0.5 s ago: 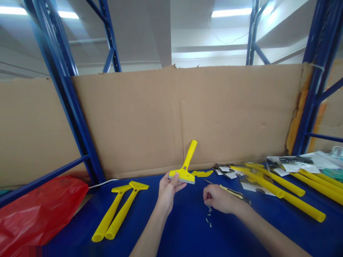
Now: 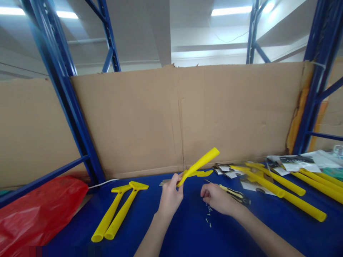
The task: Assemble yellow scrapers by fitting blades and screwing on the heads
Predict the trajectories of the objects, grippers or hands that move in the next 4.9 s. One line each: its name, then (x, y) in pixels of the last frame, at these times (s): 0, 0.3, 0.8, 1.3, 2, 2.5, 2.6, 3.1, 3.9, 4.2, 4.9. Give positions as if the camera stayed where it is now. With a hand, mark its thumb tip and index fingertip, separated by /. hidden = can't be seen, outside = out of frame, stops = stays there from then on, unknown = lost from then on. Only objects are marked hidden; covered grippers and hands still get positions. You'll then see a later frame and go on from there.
yellow scraper with blade: (197, 166) (204, 176) (204, 175) (191, 183) (194, 203) (195, 202) (196, 204) (198, 205) (169, 173) (171, 173) (174, 173)
small silver screw: hidden hidden hidden hidden hidden hidden hidden hidden hidden (209, 205) (196, 183)
left hand: (181, 181)/(183, 180) (177, 183)/(185, 183) (186, 178)/(181, 178) (172, 175)/(168, 170) (181, 174)/(176, 169) (182, 175)/(179, 168) (183, 181)/(185, 172) (184, 186)/(192, 180) (183, 182)/(182, 182) (183, 183)/(183, 182) (188, 185)/(186, 183)
right hand: (207, 198)/(203, 197) (209, 181)/(208, 177) (210, 179)/(210, 171) (202, 172)/(203, 167) (189, 173)/(187, 167) (190, 174)/(191, 172) (192, 175)/(192, 171) (193, 174)/(190, 176) (213, 210)/(211, 208) (215, 209)/(211, 208) (196, 185)/(194, 185)

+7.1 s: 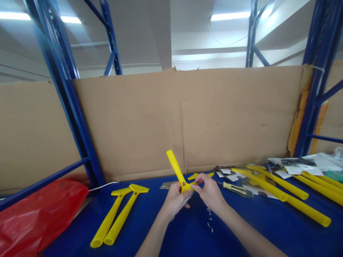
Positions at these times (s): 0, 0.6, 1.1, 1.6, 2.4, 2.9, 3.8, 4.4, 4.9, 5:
yellow scraper with blade: (178, 172) (172, 174) (172, 173) (175, 173) (171, 172) (173, 172) (177, 171) (178, 171) (173, 170) (175, 171)
yellow and black screwdriver: (230, 187) (231, 187) (215, 192) (213, 194) (207, 188) stops
left hand: (194, 190)/(192, 189) (185, 187)/(184, 184) (188, 188)/(184, 186) (191, 188)/(186, 186) (185, 187)/(181, 184) (182, 188)/(181, 184) stops
right hand: (194, 184)/(195, 182) (237, 188)/(229, 184) (224, 194)/(213, 189) (222, 196)/(209, 190) (213, 185)/(212, 179) (215, 181)/(217, 172) (216, 181)/(216, 175) (217, 179)/(217, 175) (215, 182)/(219, 170) (216, 181)/(216, 174)

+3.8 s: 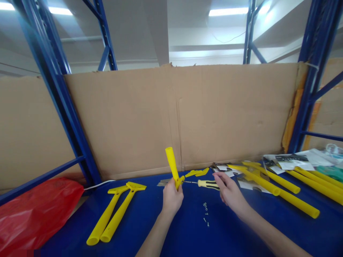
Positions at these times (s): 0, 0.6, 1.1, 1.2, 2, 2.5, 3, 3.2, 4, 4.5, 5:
right hand: (213, 178)/(212, 172) (214, 176)/(214, 172) (212, 179)/(216, 167) (212, 178)/(213, 171) (213, 177)/(215, 168) (213, 181)/(213, 169) (214, 176)/(213, 172) (212, 180)/(212, 169) (217, 177)/(211, 185) (214, 180)/(211, 178) (213, 182)/(210, 177)

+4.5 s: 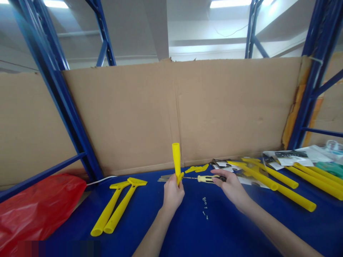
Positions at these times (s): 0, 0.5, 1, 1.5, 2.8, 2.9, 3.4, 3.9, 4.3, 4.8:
yellow scraper with blade: (177, 164) (176, 164) (163, 160) (193, 161) (263, 184) stops
yellow scraper handle: (125, 203) (125, 203) (125, 203) (125, 203) (176, 187) (189, 187) (204, 180) (201, 185) (203, 186) (201, 196)
metal scraper blade: hidden hidden hidden hidden hidden hidden (177, 183) (169, 183) (171, 175) (181, 173)
left hand: (179, 180)/(182, 178) (178, 179)/(180, 177) (170, 174)/(167, 171) (188, 173)/(183, 170) (171, 168)/(165, 160) (183, 166)/(174, 159) (174, 185)/(175, 183) (172, 171)/(168, 180) (175, 163)/(175, 166) (185, 171)/(183, 168)
right hand: (213, 175)/(211, 173) (212, 178)/(210, 173) (215, 174)/(212, 173) (217, 173)/(221, 155) (197, 183)/(195, 177) (191, 192)/(188, 182) (199, 186)/(199, 183) (198, 195)/(197, 188) (202, 188)/(203, 191) (199, 198)/(201, 205)

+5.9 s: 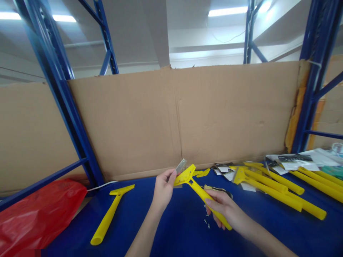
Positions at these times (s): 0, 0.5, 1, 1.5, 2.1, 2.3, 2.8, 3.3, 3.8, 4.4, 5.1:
yellow scraper handle: (204, 196) (205, 196) (204, 197) (204, 197) (206, 197) (206, 197) (200, 217) (206, 217) (196, 218) (202, 218) (211, 214)
metal scraper blade: (178, 169) (182, 172) (182, 171) (180, 169) (185, 172) (185, 172) (190, 182) (198, 182) (190, 180) (193, 179) (200, 178)
left hand: (178, 170)/(181, 172) (182, 172)/(182, 169) (183, 171)/(180, 172) (181, 172)/(179, 171) (185, 175)/(184, 171) (185, 176)/(183, 170) (189, 184)/(188, 179) (193, 181)/(191, 180) (183, 177)/(183, 177) (185, 179)/(184, 176) (171, 181)/(174, 180)
right hand: (203, 198)/(204, 205) (202, 198)/(205, 206) (201, 199)/(205, 207) (201, 200)/(201, 204) (204, 198)/(206, 205) (203, 198)/(206, 206) (199, 193)/(198, 200) (203, 181)/(204, 189) (198, 179)/(194, 181) (196, 177)/(194, 181) (199, 179)/(197, 186)

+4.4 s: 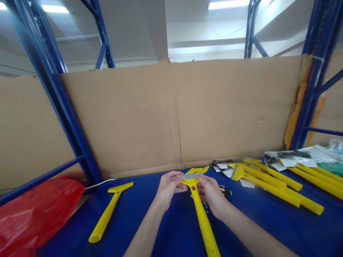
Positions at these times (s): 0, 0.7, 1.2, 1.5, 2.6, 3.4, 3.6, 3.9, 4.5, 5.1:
yellow scraper handle: (202, 214) (210, 211) (212, 207) (213, 209) (211, 216) stops
metal scraper blade: (192, 176) (200, 175) (202, 173) (202, 174) (197, 180) (200, 178) (200, 176) (199, 174) (197, 176) (195, 176)
small yellow clamp plate: (192, 171) (192, 171) (192, 171) (194, 172) (200, 176) (199, 175) (202, 177) (201, 177) (198, 180) (195, 181)
left hand: (184, 176)/(183, 174) (170, 179)/(173, 177) (186, 172)/(187, 169) (185, 177)/(187, 178) (196, 173)/(195, 175) (197, 175)/(199, 174) (198, 177)/(200, 176) (194, 175)/(195, 171) (194, 179)/(194, 176) (186, 169)/(188, 170)
right hand: (195, 175)/(193, 179) (198, 176)/(197, 183) (201, 175)/(199, 182) (201, 175)/(199, 182) (195, 180)/(193, 187) (198, 181)/(194, 186) (196, 176)/(193, 186) (193, 179)/(194, 186) stops

